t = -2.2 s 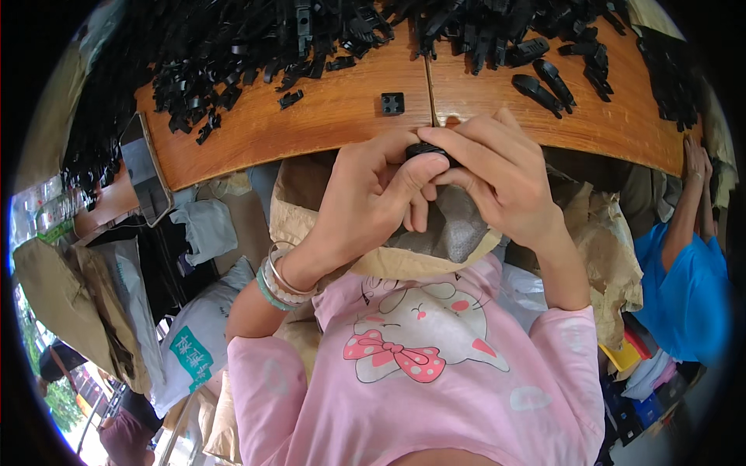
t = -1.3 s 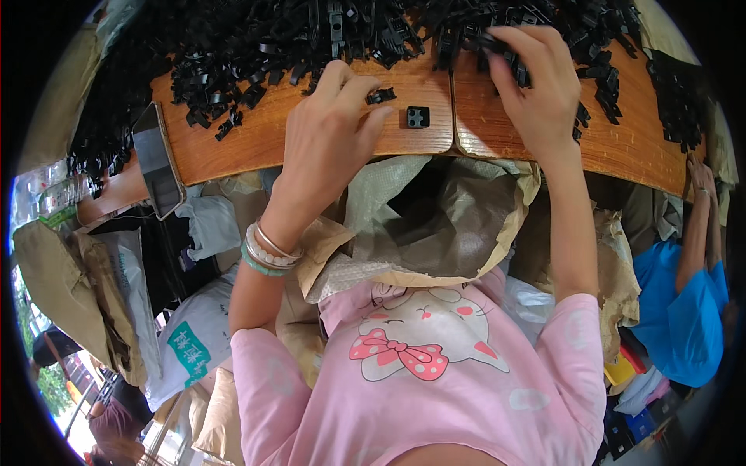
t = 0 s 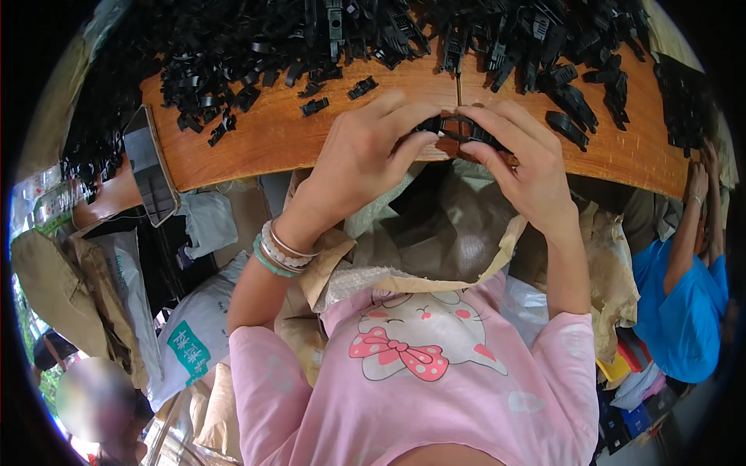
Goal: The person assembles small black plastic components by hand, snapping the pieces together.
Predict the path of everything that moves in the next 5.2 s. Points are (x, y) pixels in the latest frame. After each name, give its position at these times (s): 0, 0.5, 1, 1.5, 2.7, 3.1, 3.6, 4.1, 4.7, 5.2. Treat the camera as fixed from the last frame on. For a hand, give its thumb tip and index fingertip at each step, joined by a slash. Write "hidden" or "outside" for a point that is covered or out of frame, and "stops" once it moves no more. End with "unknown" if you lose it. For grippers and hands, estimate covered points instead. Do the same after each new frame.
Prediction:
long black buckle lever: (472, 130) (467, 125) (475, 174) (486, 189) (480, 178) hidden hidden hidden (548, 116) (548, 116)
long black buckle lever: hidden hidden hidden hidden hidden (456, 51) (503, 112) (487, 125) (483, 127) (467, 113)
small black plastic clip: (429, 125) (435, 126) (457, 172) (474, 185) hidden hidden hidden hidden hidden hidden
small black plastic clip: (362, 87) (362, 87) (362, 87) (362, 87) (362, 87) (362, 87) (388, 98) (374, 80) (422, 101) (427, 108)
left hand: (425, 140)/(437, 108) (431, 141)/(441, 110) (470, 195)/(465, 206) (485, 207)/(481, 214) (491, 197)/(469, 202) (372, 103)/(356, 90) (380, 109)/(389, 87) (366, 89)/(359, 73) (421, 116)/(427, 87) (426, 121)/(439, 91)
right hand: (466, 148)/(468, 114) (479, 142)/(470, 108) (479, 190)/(472, 150) (495, 207)/(496, 170) (496, 188)/(497, 156) (474, 73)/(457, 49) (493, 120)/(507, 78) (484, 135)/(487, 103) (477, 135)/(487, 104) (467, 131)/(468, 96)

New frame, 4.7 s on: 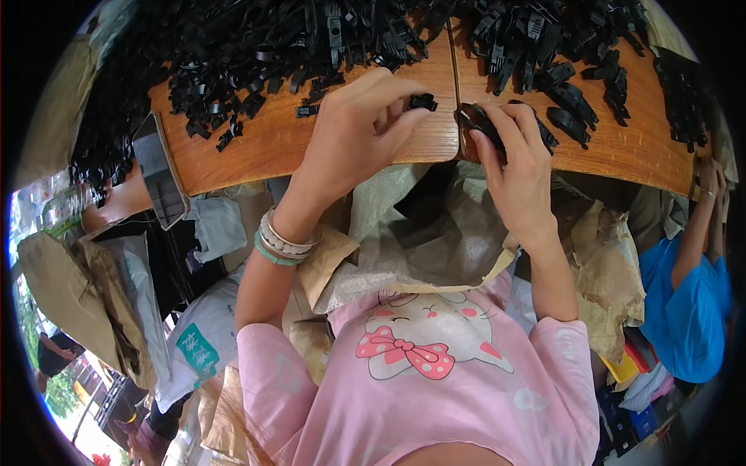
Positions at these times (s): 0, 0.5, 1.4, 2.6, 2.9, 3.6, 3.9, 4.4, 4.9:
long black buckle lever: (483, 126) (468, 114) (466, 142) hidden hidden (501, 108) stops
long black buckle lever: hidden hidden hidden (420, 30) (417, 50) (479, 138) (471, 130) (460, 124) (488, 161)
small black plastic clip: (422, 103) (427, 109) (450, 137) hidden hidden hidden hidden hidden hidden
small black plastic clip: hidden hidden hidden hidden (382, 91) (426, 121) (427, 126) (428, 123) (461, 162)
left hand: (421, 117)/(426, 89) (427, 122)/(437, 92) (450, 149)/(452, 150) (389, 90)/(377, 74) (385, 98)/(375, 81) (428, 136)/(431, 108) (427, 140)/(433, 112) (428, 139)/(433, 113) (462, 159)/(472, 182)
right hand: (478, 134)/(485, 103) (467, 131)/(466, 96) (469, 156)/(462, 121) (435, 57)/(426, 39) (422, 63)/(441, 58) (480, 146)/(481, 119) (477, 144)/(479, 116) (466, 147)/(468, 123) (497, 170)/(494, 136)

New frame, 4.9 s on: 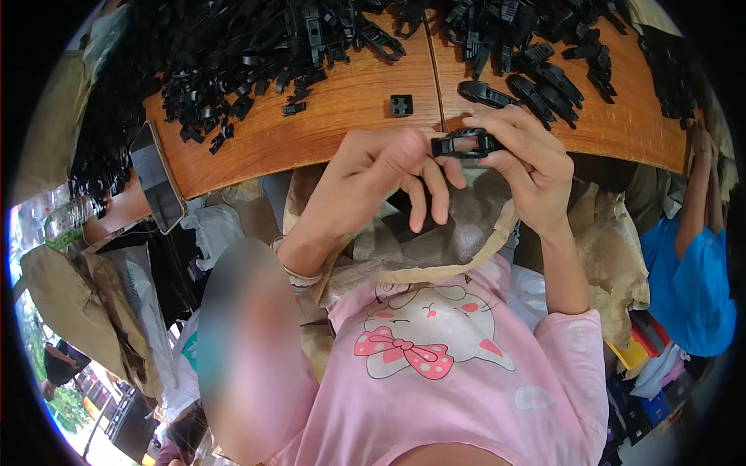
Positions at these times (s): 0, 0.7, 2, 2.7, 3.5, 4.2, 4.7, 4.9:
long black buckle lever: (530, 99) (530, 99) (530, 99) (530, 99) (530, 99) (535, 112) (501, 99) (487, 102)
long black buckle lever: (484, 94) (484, 94) (484, 94) (484, 101) (472, 129) hidden hidden hidden
long black buckle lever: (469, 143) (473, 162) (464, 178) hidden hidden hidden hidden hidden
black buckle base: hidden (600, 72) (494, 179) hidden hidden hidden hidden hidden
black buckle base: hidden hidden hidden (566, 35) (526, 146) hidden hidden hidden
black buckle base: hidden hidden hidden hidden hidden (578, 67) (593, 67) (561, 97)
left hand: (440, 141)/(454, 165) (452, 155)/(451, 174) (486, 122)/(472, 104) (484, 96)/(474, 78) (516, 152)/(504, 156) (510, 100)/(527, 82) (497, 101)/(488, 82) (473, 96)/(460, 76)
right hand: (480, 153)/(473, 119) (595, 91)/(598, 82) (484, 192)/(496, 159) (577, 41)/(581, 30) (501, 161)/(516, 125) (590, 73)/(584, 66) (613, 70)/(594, 45) (553, 109)/(544, 80)

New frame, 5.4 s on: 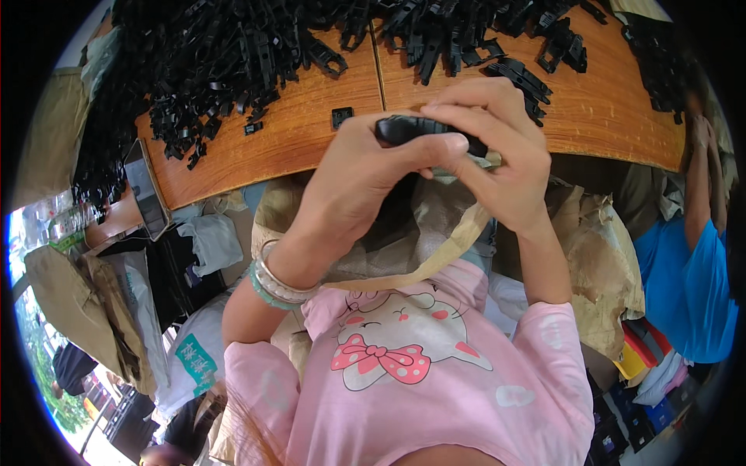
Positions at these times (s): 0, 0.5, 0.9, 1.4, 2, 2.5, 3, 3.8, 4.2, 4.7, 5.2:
long black buckle lever: (517, 82) (517, 82) (517, 82) (517, 82) (517, 82) (523, 89) (500, 54) (440, 98) (430, 172) hidden hidden
long black buckle lever: (414, 130) (420, 182) hidden hidden hidden hidden hidden hidden hidden hidden hidden
long black buckle lever: (519, 101) (519, 101) (518, 95) (451, 96) (434, 130) hidden hidden hidden hidden hidden hidden
long black buckle lever: (527, 77) (527, 77) (527, 77) (527, 77) (527, 77) (527, 77) (527, 77) (527, 77) (527, 77) (523, 133) (428, 109)
black buckle base: (471, 142) (451, 189) hidden hidden hidden hidden hidden hidden hidden hidden hidden
black buckle base: hidden hidden hidden (532, 73) (488, 147) hidden hidden hidden hidden hidden hidden
black buckle base: hidden hidden hidden hidden (555, 51) (555, 51) (572, 51) (500, 128) (457, 171) hidden hidden
left hand: (449, 144)/(448, 147) (440, 110)/(435, 98) (501, 110)/(505, 89) (436, 89)/(436, 79) (476, 143)/(471, 148) (501, 80)/(507, 65) (501, 76)/(498, 62) (480, 123)/(464, 132) (463, 72)/(458, 62) (499, 135)/(499, 119) (410, 107)/(410, 89)
right hand: (436, 154)/(434, 116) (431, 203)/(437, 171) (522, 48)/(515, 36) (519, 82)/(533, 46) (456, 156)/(466, 116) (489, 163)/(494, 149) (562, 65)/(565, 53) (472, 135)/(489, 100) (452, 186)/(458, 156) (523, 61)/(522, 49) (507, 105)/(509, 75)

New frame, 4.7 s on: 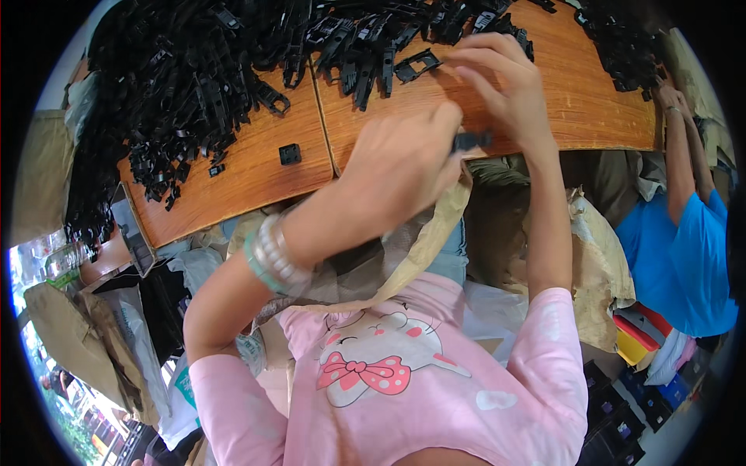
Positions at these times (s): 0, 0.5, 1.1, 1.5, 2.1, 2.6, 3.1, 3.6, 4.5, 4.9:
long black buckle lever: (466, 141) (359, 137) (327, 168) hidden hidden hidden hidden hidden hidden hidden
long black buckle lever: hidden hidden hidden hidden (392, 51) (429, 66) (345, 157) (332, 157) (325, 194) (329, 195)
small black plastic clip: (217, 169) (217, 169) (217, 169) (225, 169) (237, 170) (295, 148) (307, 162) (308, 163) hidden hidden
black buckle base: hidden (431, 112) (387, 169) hidden hidden hidden hidden hidden hidden hidden
left hand: (442, 147)/(441, 132) (341, 138)/(348, 118) (372, 179)/(378, 177) (270, 171)/(264, 163) (245, 173)/(231, 167) (311, 157)/(295, 141) (316, 177)/(312, 153) (318, 175)/(315, 148) (312, 187)/(331, 206) (348, 201)/(348, 214)
right hand: (462, 68)/(459, 56) (439, 117)/(438, 86) (370, 186)/(360, 151) (366, 214)/(359, 180) (390, 52)/(359, 33) (421, 72)/(424, 52) (347, 176)/(342, 145) (352, 169)/(334, 143) (344, 217)/(332, 176) (355, 211)/(336, 180)

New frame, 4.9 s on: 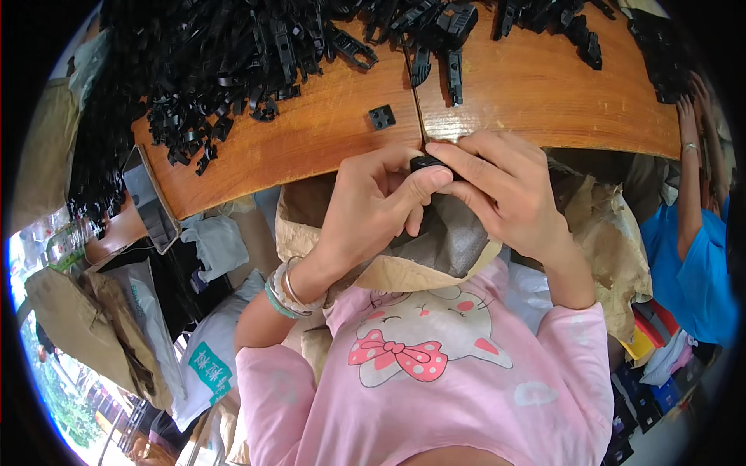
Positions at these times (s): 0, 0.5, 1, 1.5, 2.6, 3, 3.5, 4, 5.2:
long black buckle lever: (431, 165) (479, 119) (521, 79) stops
long black buckle lever: (455, 77) (455, 77) (455, 77) (470, 94) (450, 111) (444, 115) (427, 110) (440, 124) hidden
small black plastic clip: hidden (284, 118) (307, 125) (328, 124) (404, 111) (398, 111) (398, 115) (398, 122) hidden
left hand: (445, 174)/(435, 187) (305, 122)/(285, 108) (319, 132)/(304, 117) (333, 134)/(319, 127) (386, 123)/(387, 110) (396, 127)/(401, 95) (400, 128)/(405, 97) (389, 125)/(384, 98) (312, 119)/(303, 100)
right hand: (445, 186)/(436, 150) (474, 70)/(462, 51) (470, 54)/(454, 30) (471, 97)/(467, 73) (444, 123)/(440, 92) (443, 128)/(438, 95) (441, 123)/(441, 104) (446, 141)/(437, 108) (429, 63)/(403, 46)

